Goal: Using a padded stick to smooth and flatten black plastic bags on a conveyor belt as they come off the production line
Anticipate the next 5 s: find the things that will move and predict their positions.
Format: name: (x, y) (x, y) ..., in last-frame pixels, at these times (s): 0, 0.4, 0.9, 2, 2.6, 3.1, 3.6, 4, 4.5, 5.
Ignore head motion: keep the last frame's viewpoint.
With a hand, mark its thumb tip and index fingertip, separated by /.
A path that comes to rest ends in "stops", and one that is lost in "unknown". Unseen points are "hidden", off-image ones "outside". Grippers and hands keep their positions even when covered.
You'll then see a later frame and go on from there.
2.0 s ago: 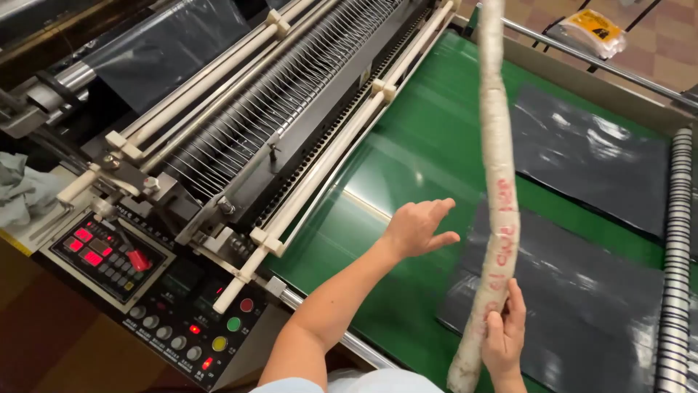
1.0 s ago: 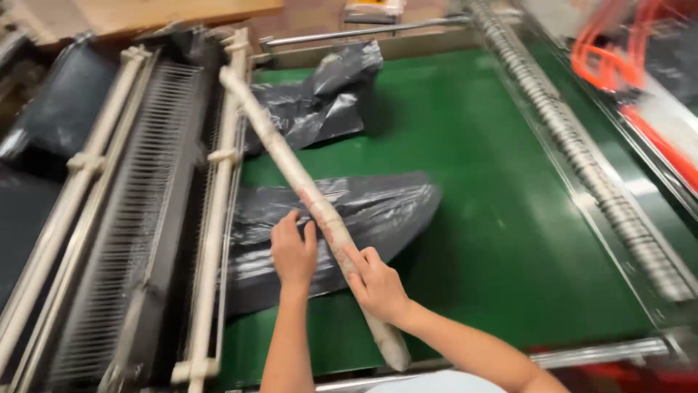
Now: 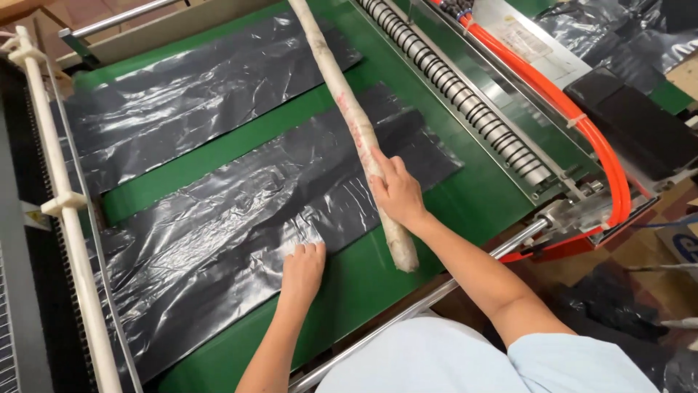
long white padded stick: (353, 118) (347, 131) (125, 219) (355, 138) (147, 246) (270, 170) (371, 110) (308, 138) (140, 245) (360, 147)
left hand: (314, 258)/(315, 257) (319, 276)/(319, 264) (172, 265)/(137, 249) (284, 274)/(264, 248) (152, 281)/(131, 260) (235, 243)/(209, 235) (305, 256)/(284, 232) (342, 257)/(342, 260) (166, 268)/(157, 272) (277, 260)/(253, 237)
right hand: (374, 180)/(372, 149) (374, 186)/(368, 162) (266, 293)/(240, 267) (375, 199)/(373, 170) (267, 301)/(242, 281) (315, 225)/(317, 209) (390, 162)/(385, 136) (350, 196)/(340, 167) (275, 296)/(246, 279) (374, 188)/(372, 162)

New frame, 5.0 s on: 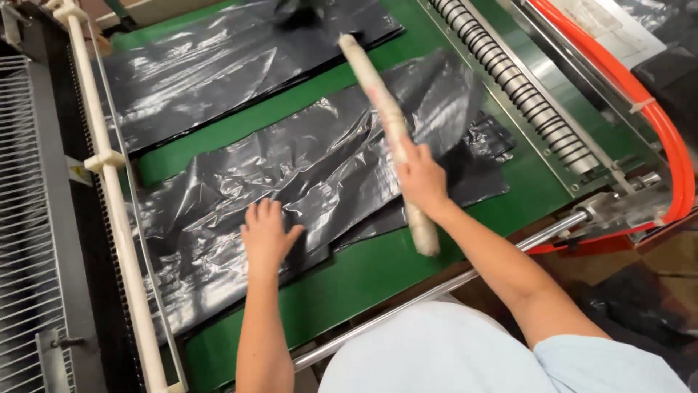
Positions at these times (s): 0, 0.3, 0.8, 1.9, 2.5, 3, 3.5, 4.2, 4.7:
long white padded stick: (390, 122) (387, 115) (398, 116) (362, 109) (355, 112) (158, 208) (392, 94) (335, 116) (194, 178)
left hand: (300, 230)/(278, 206) (329, 249)/(323, 213) (326, 240)/(320, 223) (340, 248)/(333, 218) (337, 246)/(334, 238) (158, 234)/(160, 227) (310, 232)/(293, 206) (269, 207)/(252, 189) (196, 218)/(177, 210)
right hand: (402, 166)/(401, 139) (405, 173)/(405, 145) (423, 151)/(420, 131) (389, 169)/(381, 143) (378, 175)/(374, 146) (302, 262)/(276, 239) (414, 158)/(410, 130) (364, 182)/(358, 154) (306, 248)/(291, 226)

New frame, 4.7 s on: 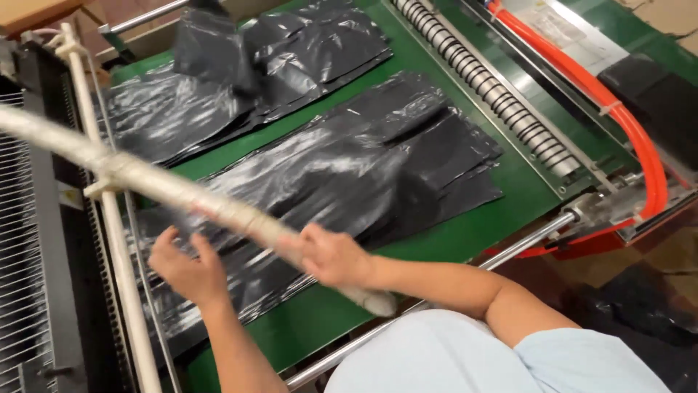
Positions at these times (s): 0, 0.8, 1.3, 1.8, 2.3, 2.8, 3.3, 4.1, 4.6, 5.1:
long white padded stick: (191, 200) (378, 117) (178, 221) (301, 141) (381, 130) (199, 183) (194, 196) (362, 122) (160, 219) (268, 162)
left hand: (194, 239)/(175, 231) (283, 233)/(263, 210) (181, 245)/(179, 235) (270, 229)/(252, 220) (317, 255)/(303, 235) (221, 232)/(208, 211) (201, 233)/(193, 227) (291, 232)/(269, 209) (174, 255)/(171, 240) (256, 225)/(235, 215)
right hand: (302, 262)/(286, 241) (395, 177)/(392, 147) (293, 291)/(270, 262) (347, 202)/(346, 188) (399, 181)/(396, 158) (317, 264)/(302, 236) (291, 259)/(273, 238) (381, 184)/(377, 158) (272, 301)/(248, 271) (323, 222)/(315, 209)

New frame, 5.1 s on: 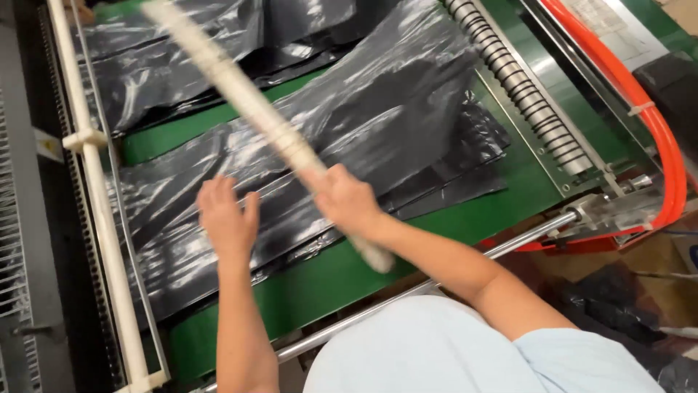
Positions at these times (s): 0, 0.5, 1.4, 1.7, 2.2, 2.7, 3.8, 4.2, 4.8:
long white padded stick: (270, 128) (390, 102) (180, 183) (195, 148) (243, 131) (237, 155) (240, 143) (408, 84) (396, 87)
left hand: (253, 194)/(231, 181) (305, 221)/(290, 194) (252, 225)/(184, 199) (286, 230)/(265, 193) (273, 205)/(259, 202) (258, 202)/(246, 202) (250, 191)/(237, 198) (321, 231)/(314, 216) (339, 238)/(327, 226)
right hand: (324, 197)/(317, 182) (396, 155)/(396, 129) (300, 253)/(277, 235) (312, 234)/(294, 216) (318, 221)/(306, 195) (314, 225)/(304, 195) (315, 213)/(300, 189) (419, 144)/(421, 117) (409, 153)/(410, 129)

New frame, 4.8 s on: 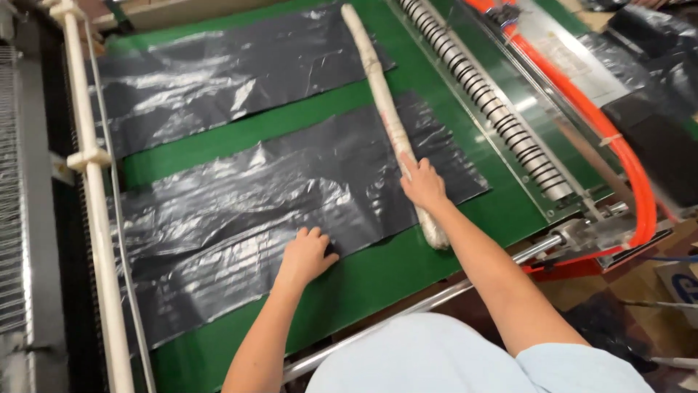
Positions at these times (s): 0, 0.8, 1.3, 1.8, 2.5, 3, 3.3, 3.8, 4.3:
long white padded stick: (389, 118) (134, 212) (228, 165) (410, 139) (159, 196) (242, 164) (395, 125) (371, 134) (141, 217)
left hand: (334, 259)/(323, 247) (126, 243)/(125, 239) (198, 217)/(188, 208) (285, 243)/(266, 222) (157, 234)/(135, 222) (190, 220)/(166, 212) (254, 229)/(234, 220) (245, 218)/(223, 204) (137, 252)/(111, 234)
right hand: (402, 178)/(403, 156) (260, 300)/(237, 275) (299, 243)/(280, 222) (412, 189)/(410, 166) (281, 284)/(273, 260) (303, 240)/(306, 221) (403, 182)/(404, 155) (381, 193)/(381, 164) (269, 298)/(245, 274)

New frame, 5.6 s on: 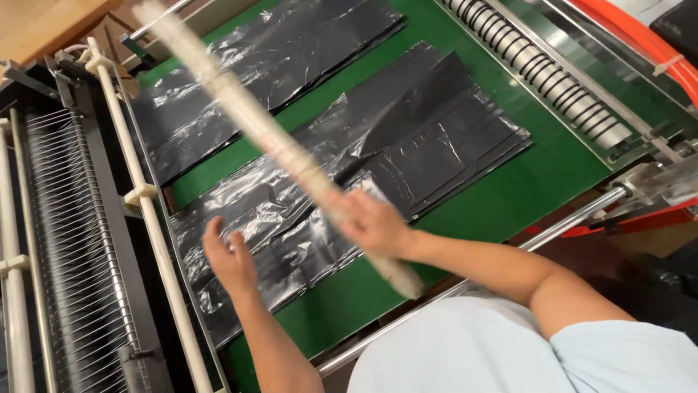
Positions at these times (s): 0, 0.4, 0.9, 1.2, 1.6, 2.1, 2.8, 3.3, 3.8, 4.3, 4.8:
long white padded stick: (273, 143) (169, 237) (367, 114) (429, 103) (408, 91) (414, 76) (383, 98) (407, 97) (180, 242) (383, 128) (389, 108)
left hand: (238, 230)/(220, 218) (175, 263)/(171, 252) (290, 229)/(272, 221) (327, 235)/(310, 218) (382, 215)/(381, 210) (398, 196)/(399, 189) (363, 241)/(356, 222) (340, 235)/(324, 214) (214, 257)/(202, 251) (285, 244)/(266, 230) (313, 252)/(296, 234)
right hand: (340, 224)/(330, 202) (284, 297)/(258, 277) (389, 172)/(390, 152) (439, 147)/(434, 122) (426, 135)/(422, 107) (444, 157)/(439, 117) (414, 150)/(405, 131) (425, 136)/(416, 112) (304, 285)/(279, 269) (393, 160)/(408, 169) (408, 159)/(405, 134)

